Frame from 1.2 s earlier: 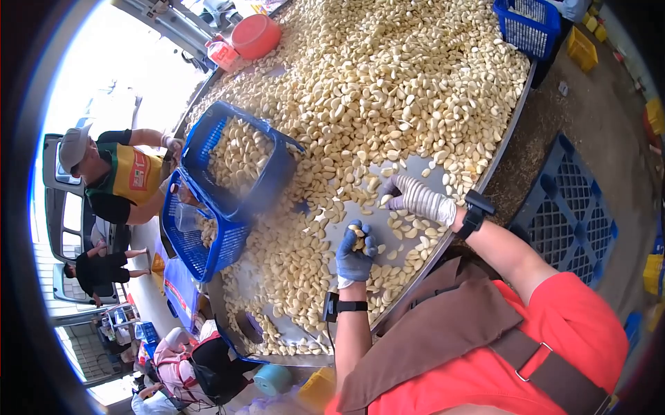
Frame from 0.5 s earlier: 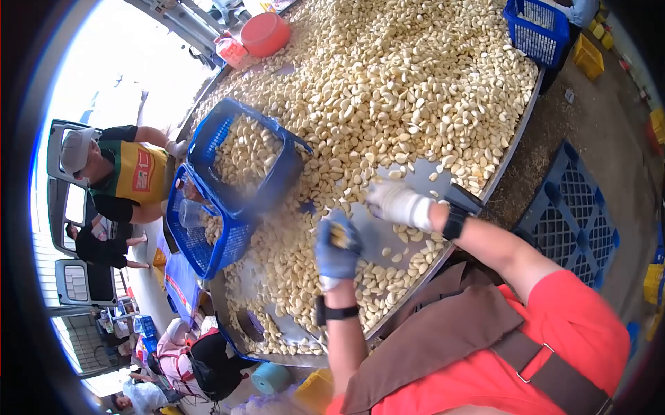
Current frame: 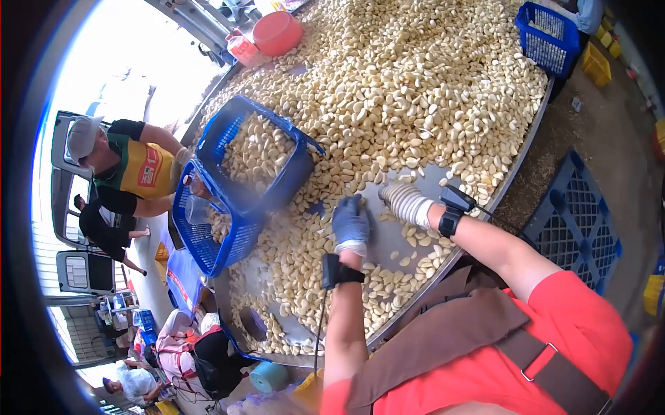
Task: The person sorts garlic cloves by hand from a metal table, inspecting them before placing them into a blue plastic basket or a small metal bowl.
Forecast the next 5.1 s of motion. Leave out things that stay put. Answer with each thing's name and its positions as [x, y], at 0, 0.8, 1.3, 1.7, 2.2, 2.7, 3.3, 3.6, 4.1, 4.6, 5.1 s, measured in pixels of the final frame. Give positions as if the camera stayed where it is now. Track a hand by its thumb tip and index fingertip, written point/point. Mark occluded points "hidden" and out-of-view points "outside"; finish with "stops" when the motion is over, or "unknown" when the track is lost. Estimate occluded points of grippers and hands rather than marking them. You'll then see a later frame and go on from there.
bunch of garlic cloves: [430, 138] [436, 124] [414, 221] [414, 221] [414, 221] hidden hidden hidden hidden hidden hidden
left hand: [359, 206]/[359, 199] [376, 246]/[378, 241] [406, 249]/[389, 235] [428, 251]/[414, 254] [364, 229]/[357, 224] [387, 268]/[380, 266] [357, 274]/[347, 267] [388, 257]/[381, 250] [387, 262]/[377, 266] [346, 235]/[340, 235] [390, 254]/[387, 248]
right hand: [388, 197]/[383, 195] [451, 116]/[452, 116] [397, 245]/[397, 242] [421, 247]/[421, 245] [466, 227]/[473, 224] [413, 231]/[417, 227] [351, 253]/[348, 249] [379, 255]/[379, 253] [388, 258]/[387, 256] [432, 248]/[437, 243] [394, 253]/[393, 245]

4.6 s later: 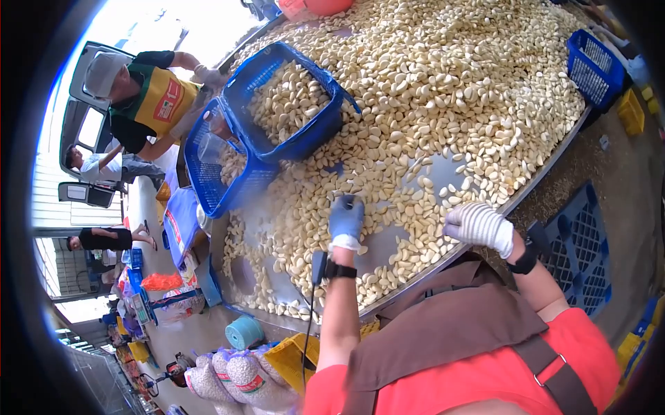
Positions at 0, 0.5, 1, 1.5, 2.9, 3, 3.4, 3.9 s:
garlic clove: hidden hidden hidden hidden hidden hidden [401, 228] [357, 260]
left hand: [361, 200]/[355, 199] [404, 227]/[401, 222] [389, 224]/[403, 222] [321, 249]/[315, 245] [363, 252]/[366, 247] [383, 245]/[389, 242] [379, 233]/[392, 236] [351, 251]/[358, 244]
right hand: [447, 230]/[452, 228] [409, 226]/[409, 219] [414, 217]/[413, 219] [480, 233]/[488, 229] [386, 208]/[384, 204] [386, 207]/[386, 201] [412, 233]/[410, 227] [403, 234]/[400, 233]

